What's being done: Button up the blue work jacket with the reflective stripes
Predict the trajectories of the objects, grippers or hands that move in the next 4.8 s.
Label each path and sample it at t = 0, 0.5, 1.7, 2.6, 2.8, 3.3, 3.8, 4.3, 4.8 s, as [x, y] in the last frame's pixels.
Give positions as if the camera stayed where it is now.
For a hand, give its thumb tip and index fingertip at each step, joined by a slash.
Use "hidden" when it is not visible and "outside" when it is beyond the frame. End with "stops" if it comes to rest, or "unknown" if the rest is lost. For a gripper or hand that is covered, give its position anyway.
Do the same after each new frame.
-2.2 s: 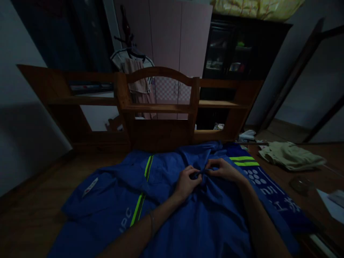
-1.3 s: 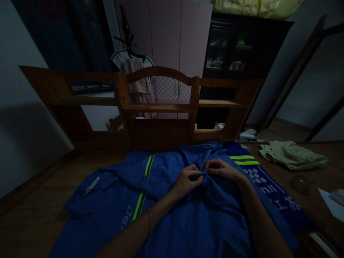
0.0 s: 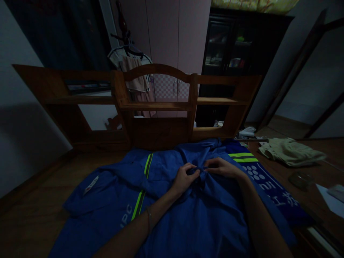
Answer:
lighter blue work jacket with thin reflective stripes: [175, 203] [176, 202] [174, 186] [169, 190] stops
left hand: [200, 170]/[201, 171] [202, 172]/[203, 175] [202, 175]/[204, 177] [183, 160]/[187, 157] [190, 161]/[192, 153] [207, 174]/[209, 172] [207, 179]/[211, 175] [205, 178]/[211, 174] [206, 183]/[210, 181]
right hand: [207, 171]/[206, 172] [207, 174]/[204, 174] [207, 170]/[207, 169] [218, 173]/[217, 160] [215, 173]/[212, 172] [217, 176]/[215, 175] [216, 180]/[213, 179] [217, 182]/[213, 182] [217, 183]/[212, 178]

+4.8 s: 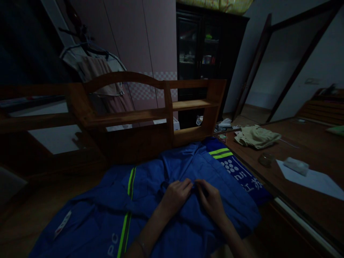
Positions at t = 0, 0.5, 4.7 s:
lighter blue work jacket with thin reflective stripes: [154, 206] [156, 207] outside
left hand: [190, 189]/[193, 186] [191, 183]/[195, 183] unknown

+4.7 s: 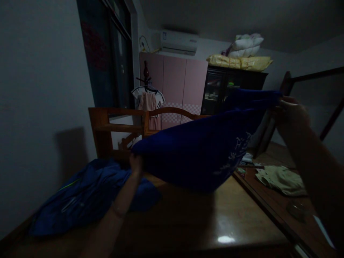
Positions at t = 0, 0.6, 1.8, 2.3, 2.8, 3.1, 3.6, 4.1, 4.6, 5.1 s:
dark blue work jacket with wide reflective stripes: hidden [190, 198] [166, 213] [168, 210] [173, 218] [174, 214] [176, 211] stops

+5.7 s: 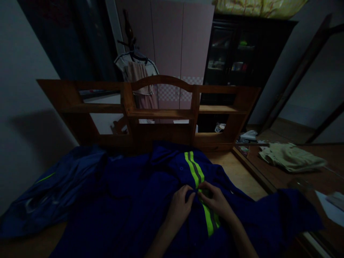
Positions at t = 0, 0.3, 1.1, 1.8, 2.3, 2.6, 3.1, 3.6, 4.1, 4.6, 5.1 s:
left hand: [193, 193]/[195, 192] [176, 195]/[175, 187] [164, 193]/[167, 188] [166, 193]/[165, 190] [170, 199]/[167, 197] [169, 199]/[169, 196] [171, 203]/[171, 199] [168, 198]/[167, 195] [167, 198]/[169, 194] [168, 195]/[168, 194] [168, 195]/[167, 193]
right hand: [201, 192]/[199, 189] [204, 191]/[203, 190] [176, 188]/[172, 179] [176, 196]/[177, 192] [177, 195]/[175, 194] [175, 195]/[175, 195] [175, 196]/[175, 195] [174, 199]/[174, 196] stops

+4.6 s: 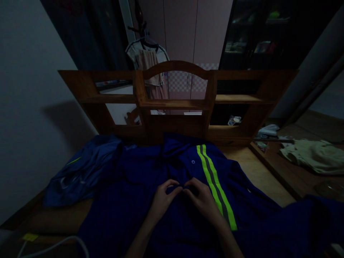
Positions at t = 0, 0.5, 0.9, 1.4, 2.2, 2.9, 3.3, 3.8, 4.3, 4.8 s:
left hand: [181, 187]/[181, 185] [180, 186]/[179, 184] [181, 187]/[180, 185] [180, 188]/[180, 185] [156, 198]/[151, 196] [153, 201]/[155, 196] [154, 201]/[155, 198] [156, 197]/[158, 194] [157, 198]/[157, 194] [157, 199]/[157, 197]
right hand: [187, 190]/[185, 187] [186, 190]/[185, 187] [186, 191]/[184, 188] [188, 188]/[187, 182] [191, 189]/[187, 175] [163, 199]/[161, 197] [163, 199]/[162, 196] [162, 202]/[160, 198] [166, 199]/[161, 196] [166, 197]/[161, 195]

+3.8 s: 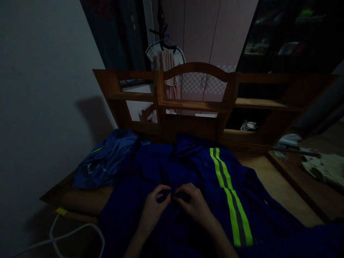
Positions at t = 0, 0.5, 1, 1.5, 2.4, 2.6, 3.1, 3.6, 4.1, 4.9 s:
left hand: [170, 194]/[171, 190] [171, 194]/[171, 191] [172, 195]/[171, 194] [171, 196]/[169, 191] [156, 197]/[151, 193] [157, 199]/[153, 196] [155, 199]/[152, 197] [153, 203]/[154, 201] [153, 200]/[155, 197] [153, 201]/[154, 197]
right hand: [176, 199]/[175, 195] [180, 197]/[175, 193] [180, 195]/[176, 192] [182, 197]/[176, 190] [196, 179]/[194, 177] [193, 181]/[200, 166] [161, 197]/[157, 190] [161, 202]/[160, 198] stops

